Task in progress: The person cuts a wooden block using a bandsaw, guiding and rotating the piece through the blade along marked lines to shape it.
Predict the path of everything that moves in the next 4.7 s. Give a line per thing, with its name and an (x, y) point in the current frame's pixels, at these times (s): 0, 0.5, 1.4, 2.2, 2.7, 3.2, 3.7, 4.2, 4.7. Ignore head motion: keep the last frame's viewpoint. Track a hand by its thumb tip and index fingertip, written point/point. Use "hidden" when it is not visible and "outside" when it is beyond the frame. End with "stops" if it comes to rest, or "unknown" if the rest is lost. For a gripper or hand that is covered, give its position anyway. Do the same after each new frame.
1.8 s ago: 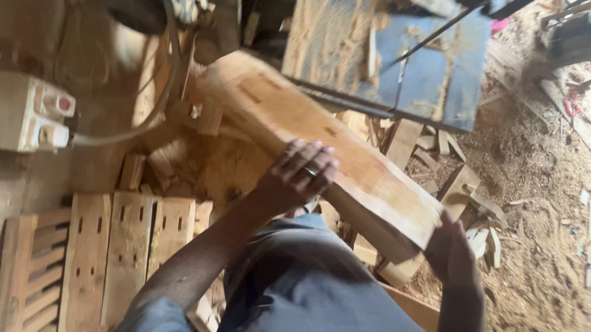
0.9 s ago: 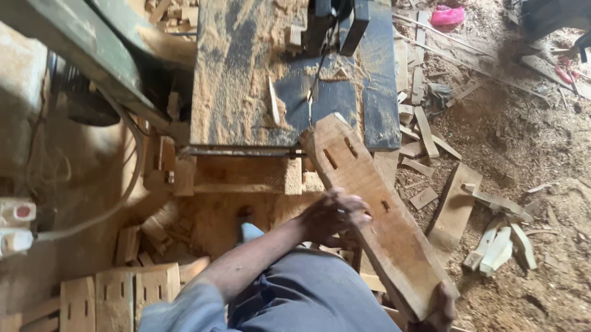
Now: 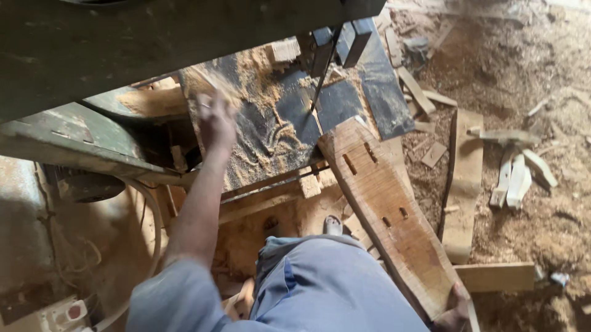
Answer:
thick wooden block with mortise slots: (392, 221) (393, 223) (374, 228) (375, 233) (366, 215) (353, 207) (362, 206) (354, 198) (353, 203)
left hand: (221, 102)/(203, 88) (350, 229)/(349, 230) (374, 241)/(370, 237) (339, 224)/(354, 218) (318, 202)/(337, 208) (355, 249)/(353, 243) (366, 257)/(362, 260) (360, 253)/(357, 248) (363, 264)/(340, 235)
right hand: (463, 283)/(455, 271) (453, 303)/(441, 294) (446, 261)/(431, 263) (452, 270)/(429, 263) (437, 275)/(433, 267) (421, 284)/(411, 259) (412, 264)/(396, 246) (403, 257)/(397, 248) (398, 270)/(401, 252)

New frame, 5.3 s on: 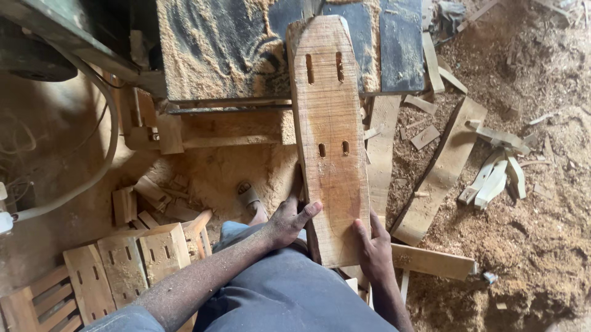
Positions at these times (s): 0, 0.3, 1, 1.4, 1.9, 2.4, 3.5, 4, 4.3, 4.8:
thick wooden block with mortise slots: (331, 143) (331, 142) (331, 134) (330, 129) (328, 121) (315, 111) (326, 102) (328, 97) (325, 96) (322, 83)
left hand: (320, 207)/(304, 207) (319, 205)/(310, 196) (321, 194)/(306, 160) (323, 186)/(314, 157) (317, 173)/(296, 137) (288, 165)/(278, 139) (310, 166)/(293, 134) (319, 163)/(303, 142) (314, 156)/(302, 138) (311, 185)/(290, 147)
right hand: (355, 222)/(364, 205) (356, 220)/(364, 203) (365, 207)/(365, 192) (366, 200)/(368, 183) (355, 190)/(353, 176) (322, 203)/(339, 171) (345, 184)/(356, 158) (353, 178)/(359, 151) (349, 174)/(355, 146) (351, 165)/(356, 144)

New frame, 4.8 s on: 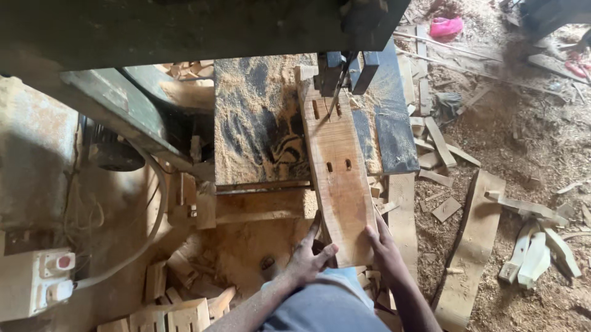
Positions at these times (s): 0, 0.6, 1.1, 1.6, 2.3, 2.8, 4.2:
thick wooden block with mortise slots: (338, 168) (332, 165) (330, 163) (330, 160) (329, 155) (329, 151) (327, 147)
left hand: (335, 249)/(315, 219) (322, 234)/(311, 207) (323, 228)/(309, 198) (321, 227)/(308, 197) (322, 222)/(308, 192) (321, 219)/(308, 190) (314, 210)/(303, 190)
right hand: (368, 231)/(371, 214) (353, 226)/(353, 214) (351, 222)/(355, 206) (349, 218)/(352, 203) (349, 211)/(353, 197) (348, 208)/(351, 194) (343, 201)/(347, 190)

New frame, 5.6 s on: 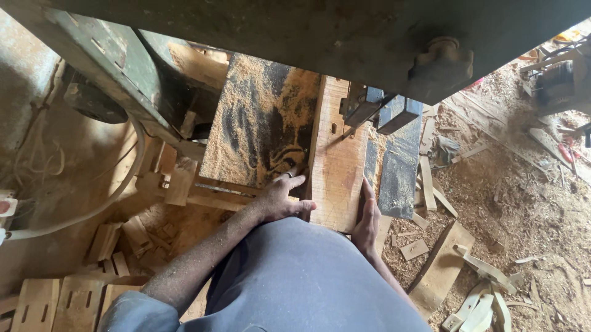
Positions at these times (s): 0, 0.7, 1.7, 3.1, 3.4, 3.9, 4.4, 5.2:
left hand: (315, 208)/(299, 177) (307, 202)/(304, 164) (310, 169)/(307, 153) (311, 145)/(308, 129) (311, 143)/(307, 128) (312, 138)/(307, 124) stops
right hand: (373, 201)/(365, 177) (374, 188)/(363, 167) (369, 179)/(361, 166) (368, 158)/(360, 145) (368, 154)/(360, 141) (368, 151)/(361, 139) (368, 150)/(362, 138) (364, 146)/(356, 139)

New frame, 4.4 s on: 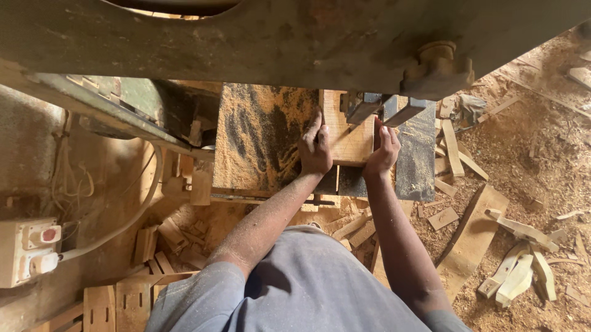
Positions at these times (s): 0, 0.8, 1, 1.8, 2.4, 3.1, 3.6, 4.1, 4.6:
thick wooden block with mortise slots: (347, 122) (344, 121) (345, 121) (345, 123) (344, 118) (342, 123) (343, 124) (342, 107) (343, 116)
left hand: (323, 127)/(317, 109) (321, 126)/(316, 108) (320, 125)/(316, 106) (322, 121)/(316, 103) (322, 118)/(316, 99) (318, 113)/(312, 95) (319, 107)/(315, 92) (324, 77)/(314, 59) (339, 50)/(329, 30)
right hand: (386, 129)/(377, 116) (380, 125)/(372, 118) (378, 125)/(370, 124) (377, 123)/(369, 121) (374, 119)/(370, 120) (372, 119)/(370, 116) (379, 116)/(374, 115) (378, 83)/(413, 70) (354, 88)/(363, 71)

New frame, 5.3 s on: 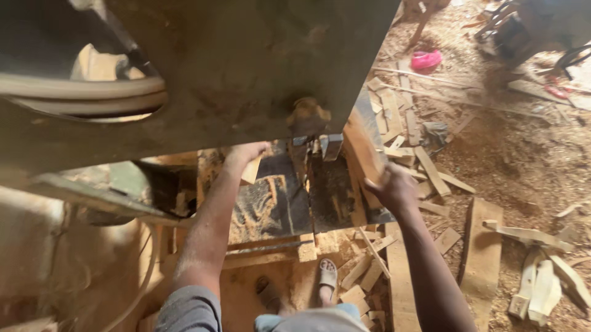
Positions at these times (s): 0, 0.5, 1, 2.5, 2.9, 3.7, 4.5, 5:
thick wooden block with mortise slots: (363, 148) (375, 176) (369, 215) (393, 298) (420, 294) (400, 229) (393, 189) (389, 180)
narrow slotted wooden half: (253, 161) (221, 205) outside outside stops
left hand: (265, 143)/(262, 114) (236, 245)/(210, 232) outside (380, 292)/(352, 266) (393, 280)/(393, 269) (407, 251)/(395, 216) (374, 200)/(369, 177) (374, 191)/(365, 168)
right hand: (364, 182)/(382, 172) (372, 254)/(392, 232) (370, 240)/(376, 211) outside outside/(492, 312) (500, 228)/(492, 217) (482, 177)/(488, 184) (473, 169)/(479, 174)

